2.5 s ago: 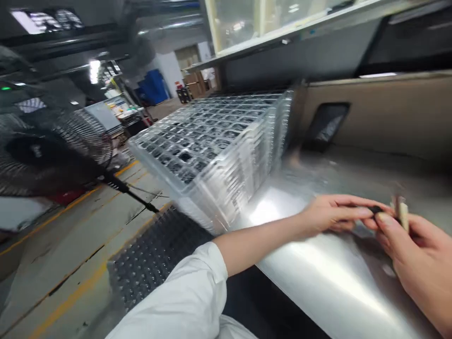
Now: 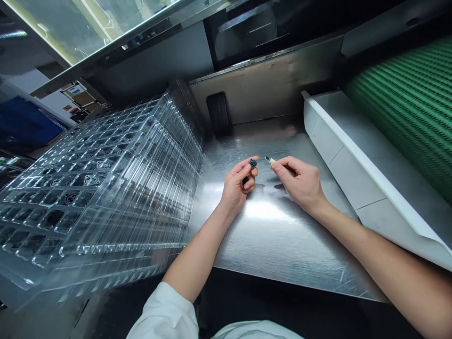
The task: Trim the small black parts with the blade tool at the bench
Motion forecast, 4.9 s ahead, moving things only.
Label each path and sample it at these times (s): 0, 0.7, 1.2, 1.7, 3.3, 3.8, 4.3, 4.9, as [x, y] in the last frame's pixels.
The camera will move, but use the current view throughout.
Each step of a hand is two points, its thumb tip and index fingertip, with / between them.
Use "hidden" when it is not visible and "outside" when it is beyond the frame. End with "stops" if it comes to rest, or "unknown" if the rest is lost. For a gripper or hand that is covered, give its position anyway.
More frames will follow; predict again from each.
cream-handled blade tool: [276, 164] [274, 175] [265, 182] [282, 163] [282, 161] [285, 161] [288, 161] [272, 170]
small black plastic part: [253, 164] [248, 180] [253, 181] [258, 179] [260, 171] [261, 171] [262, 169] [247, 161]
left hand: [254, 164]/[258, 159] [243, 168]/[246, 169] [247, 166]/[250, 169] [264, 168]/[264, 171] [264, 173]/[267, 165] [266, 176]/[267, 163] [263, 169]/[263, 165] [250, 161]/[248, 157]
right hand: [271, 164]/[273, 172] [262, 174]/[263, 177] [257, 183]/[252, 181] [262, 169]/[266, 165] [258, 174]/[270, 164] unknown

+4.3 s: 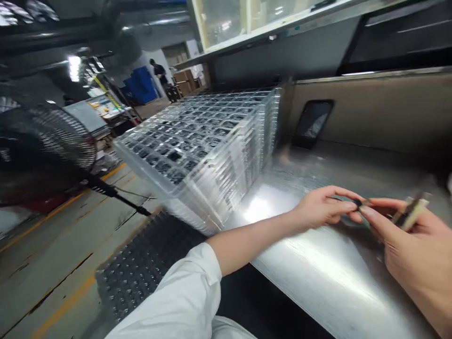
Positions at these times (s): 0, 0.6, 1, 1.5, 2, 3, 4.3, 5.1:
cream-handled blade tool: [412, 213] [375, 211] [375, 213] [377, 213] [377, 214] [379, 213] [399, 210] [393, 211]
small black plastic part: [357, 203] [347, 186] [353, 189] [353, 190] [352, 189] [351, 189] [360, 197] [364, 204]
left hand: [368, 205]/[362, 200] [357, 188]/[346, 182] [364, 191]/[351, 184] [361, 189]/[353, 185] [359, 187]/[353, 184] [356, 187]/[353, 185] [368, 198]/[363, 194] [378, 208]/[368, 202]
right hand: [356, 205]/[364, 203] [371, 205]/[365, 217] [369, 205]/[362, 218] [371, 205]/[364, 219] [373, 205]/[364, 219] [374, 206]/[367, 220] [383, 204]/[376, 214] [375, 209]/[366, 217]

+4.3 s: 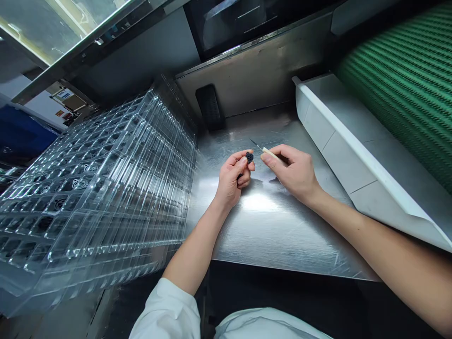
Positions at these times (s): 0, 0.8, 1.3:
cream-handled blade tool: [270, 154] [270, 156] [276, 147]

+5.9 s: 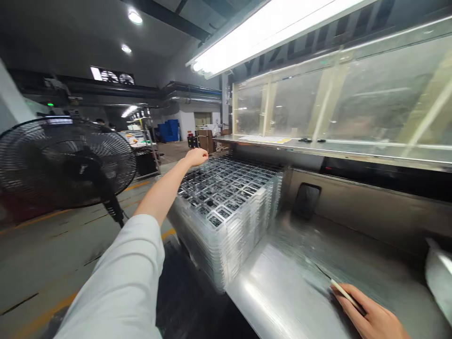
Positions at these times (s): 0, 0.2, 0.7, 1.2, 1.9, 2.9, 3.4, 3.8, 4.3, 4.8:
cream-handled blade tool: hidden [335, 285] [336, 289] [335, 291] [339, 294] hidden hidden hidden [404, 305] [402, 300]
small black plastic part: hidden hidden hidden hidden hidden hidden hidden outside [383, 284] [360, 284]
left hand: [205, 158]/[206, 160] [238, 150]/[238, 153] outside outside outside unknown

